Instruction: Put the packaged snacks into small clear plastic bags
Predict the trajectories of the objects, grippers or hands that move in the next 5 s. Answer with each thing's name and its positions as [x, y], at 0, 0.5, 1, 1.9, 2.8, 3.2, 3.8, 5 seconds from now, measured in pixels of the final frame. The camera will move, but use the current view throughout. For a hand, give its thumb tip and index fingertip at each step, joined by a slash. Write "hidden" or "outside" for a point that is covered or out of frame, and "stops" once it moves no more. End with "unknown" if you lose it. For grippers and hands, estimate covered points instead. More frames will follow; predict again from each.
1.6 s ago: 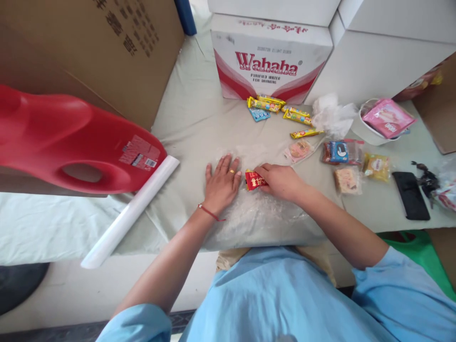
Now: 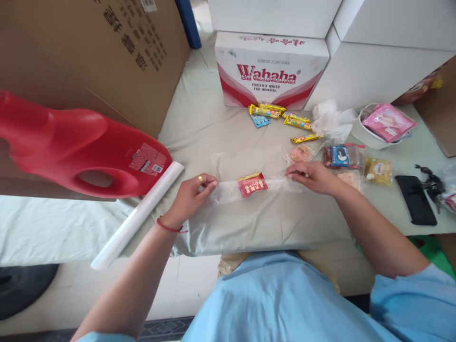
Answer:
red snack packet: [252, 184] [249, 185] [254, 183] [251, 186] [257, 180] [257, 177] [264, 173] hidden
clear plastic bag: [253, 184] [243, 180] [244, 175] [255, 186] [267, 182] [260, 177] [266, 174] hidden
left hand: [218, 184]/[217, 188] [208, 189]/[212, 184] [250, 191]/[258, 183] unknown
right hand: [289, 177]/[285, 180] [253, 181]/[249, 184] [250, 159]/[248, 152] [255, 196]/[243, 194] [281, 186]/[281, 176] [268, 177]/[264, 175] [266, 178]/[257, 174] unknown

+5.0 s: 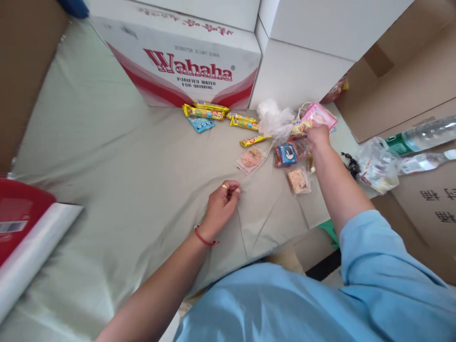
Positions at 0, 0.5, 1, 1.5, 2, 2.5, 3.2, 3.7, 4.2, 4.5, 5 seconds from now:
clear plastic bag: hidden hidden [280, 126] [255, 172] [239, 195] [238, 201] [237, 204] [237, 202] [240, 181] [239, 178] [238, 181]
crumpled clear plastic bag: hidden hidden hidden [241, 163] [218, 145] [216, 148] [273, 122] [287, 115] stops
left hand: [241, 190]/[240, 187] [240, 193]/[243, 190] [238, 193]/[242, 188] [233, 187]/[238, 188] [232, 186]/[225, 186] [235, 189]/[230, 193] [235, 189]/[225, 201] [235, 190]/[229, 200] [216, 176]/[214, 182] [226, 180]/[219, 184] [226, 181]/[217, 179]

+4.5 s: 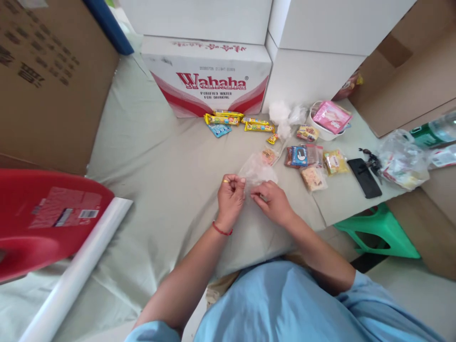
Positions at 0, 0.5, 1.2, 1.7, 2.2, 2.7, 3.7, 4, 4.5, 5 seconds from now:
clear plastic bag: [256, 173] [256, 175] [262, 174] [259, 194] [239, 216] [258, 209] [250, 211] stops
pink-orange snack packet: [268, 157] [268, 157] [268, 157] [268, 157] [268, 157] [268, 157] [246, 198] [245, 199] [246, 196] [249, 196]
left hand: [244, 176]/[238, 181] [245, 176]/[236, 175] [248, 189]/[250, 176] [215, 185]/[215, 196] [181, 239]/[182, 227] [226, 215]/[228, 196] [232, 209]/[232, 187] [218, 210]/[221, 190] stops
right hand: [253, 196]/[253, 194] [251, 196]/[253, 195] [295, 176]/[298, 177] [298, 184]/[302, 186] [269, 182]/[272, 182] [287, 172]/[286, 175] [256, 196]/[247, 188] [256, 206]/[244, 193] [257, 197]/[249, 190] [251, 195]/[245, 189]

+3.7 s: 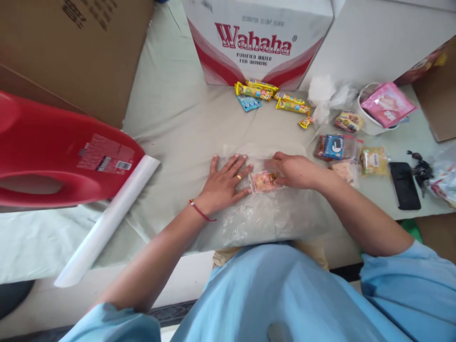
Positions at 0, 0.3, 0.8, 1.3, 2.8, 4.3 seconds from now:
light blue snack packet: [249, 103] [249, 103] [249, 103] [249, 103] [245, 100] [266, 186]
left hand: [249, 188]/[253, 166] [236, 186]/[241, 167] [236, 190]/[241, 169] [236, 189]/[239, 167] [235, 189]/[239, 168] [228, 191]/[232, 170]
right hand: [277, 180]/[268, 171] [273, 190]/[264, 175] [277, 182]/[270, 173] [270, 179]/[265, 171] [238, 106]/[244, 97] [268, 196]/[261, 175]

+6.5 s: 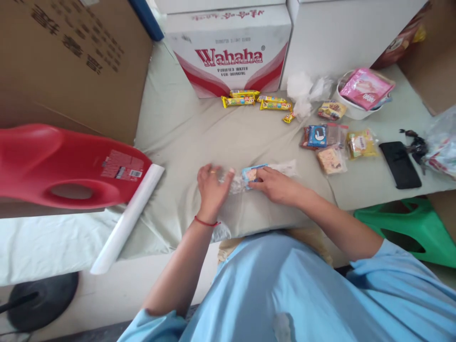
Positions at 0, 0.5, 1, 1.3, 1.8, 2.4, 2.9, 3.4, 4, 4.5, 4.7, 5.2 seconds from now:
clear plastic bag: [258, 175] [267, 171] [262, 172] [242, 168] [245, 161] [354, 163] [346, 162] stops
light blue snack packet: [254, 175] [257, 170] [254, 170] [242, 168] [244, 161] hidden hidden hidden hidden hidden hidden hidden
clear plastic bag: [302, 107] [302, 107] [302, 107] [302, 107] [302, 107] [302, 107] [302, 107] [294, 104] [254, 160] [256, 168] [258, 168] [254, 165]
left hand: [226, 172]/[221, 170] [252, 178]/[255, 172] [258, 184]/[262, 171] [254, 193]/[259, 183] [234, 211]/[238, 208] [240, 205]/[244, 203] [223, 184]/[230, 193] [252, 156]/[254, 154] [247, 158]/[247, 163] [242, 153]/[240, 160] stops
right hand: [258, 187]/[249, 188] [261, 197]/[253, 194] [277, 168]/[276, 168] [244, 164]/[242, 162] [252, 169]/[246, 168] [365, 154]/[358, 151] [354, 132]/[348, 131] [298, 107]/[299, 112] [272, 167]/[268, 163] [274, 174]/[277, 176] [274, 168]/[274, 167] [267, 164]/[269, 167]

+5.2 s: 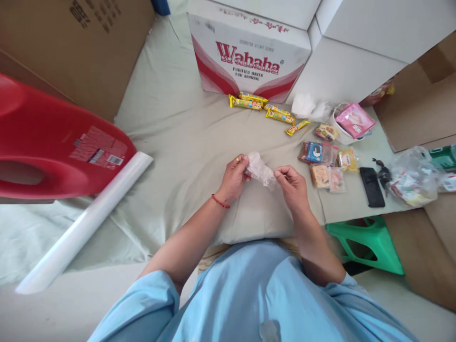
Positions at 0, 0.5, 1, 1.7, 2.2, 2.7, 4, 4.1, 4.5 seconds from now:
clear plastic bag: [261, 171] [261, 167] [267, 176] [279, 172] [278, 164] [272, 175] [280, 189] [281, 190] [279, 194]
left hand: [253, 155]/[247, 166] [256, 158]/[251, 169] [253, 156]/[246, 172] [273, 170]/[265, 169] [249, 167]/[245, 172] [249, 187]/[252, 196] [249, 187]/[241, 188] [247, 190]/[245, 197] [270, 206]/[251, 185]
right hand: [275, 172]/[274, 175] [271, 175]/[271, 178] [280, 173]/[280, 177] [298, 169]/[298, 173] [308, 177]/[306, 181] [292, 187]/[298, 167] [302, 177]/[302, 176] [302, 178]/[301, 177] [302, 182]/[300, 178]

